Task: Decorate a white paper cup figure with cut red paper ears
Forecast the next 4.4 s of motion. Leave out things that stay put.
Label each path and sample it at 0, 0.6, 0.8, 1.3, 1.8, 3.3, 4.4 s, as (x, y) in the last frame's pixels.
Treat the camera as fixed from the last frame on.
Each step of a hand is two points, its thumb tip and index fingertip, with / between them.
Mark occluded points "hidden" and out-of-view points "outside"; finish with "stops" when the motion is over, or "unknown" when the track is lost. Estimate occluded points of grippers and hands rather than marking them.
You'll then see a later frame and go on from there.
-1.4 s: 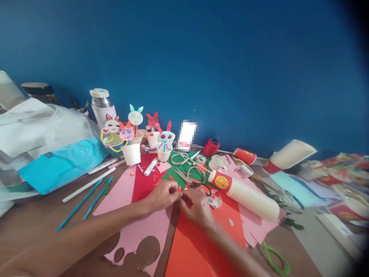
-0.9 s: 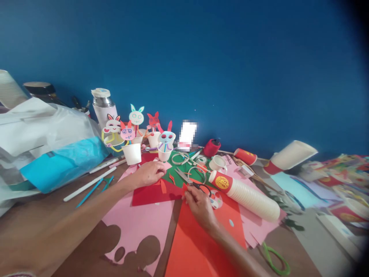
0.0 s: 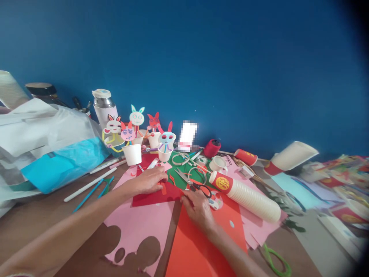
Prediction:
red paper ear cutout: (164, 189) (164, 189) (168, 190) (177, 191) (180, 187) (179, 185) (182, 188)
red paper ear cutout: hidden hidden hidden (183, 195) (187, 191) (189, 186) (189, 187)
left hand: (162, 186)/(165, 185) (163, 186)/(162, 186) (162, 185)/(162, 187) (174, 198)/(176, 201) (182, 193)/(180, 197) (182, 193)/(182, 192) (186, 195)/(184, 196)

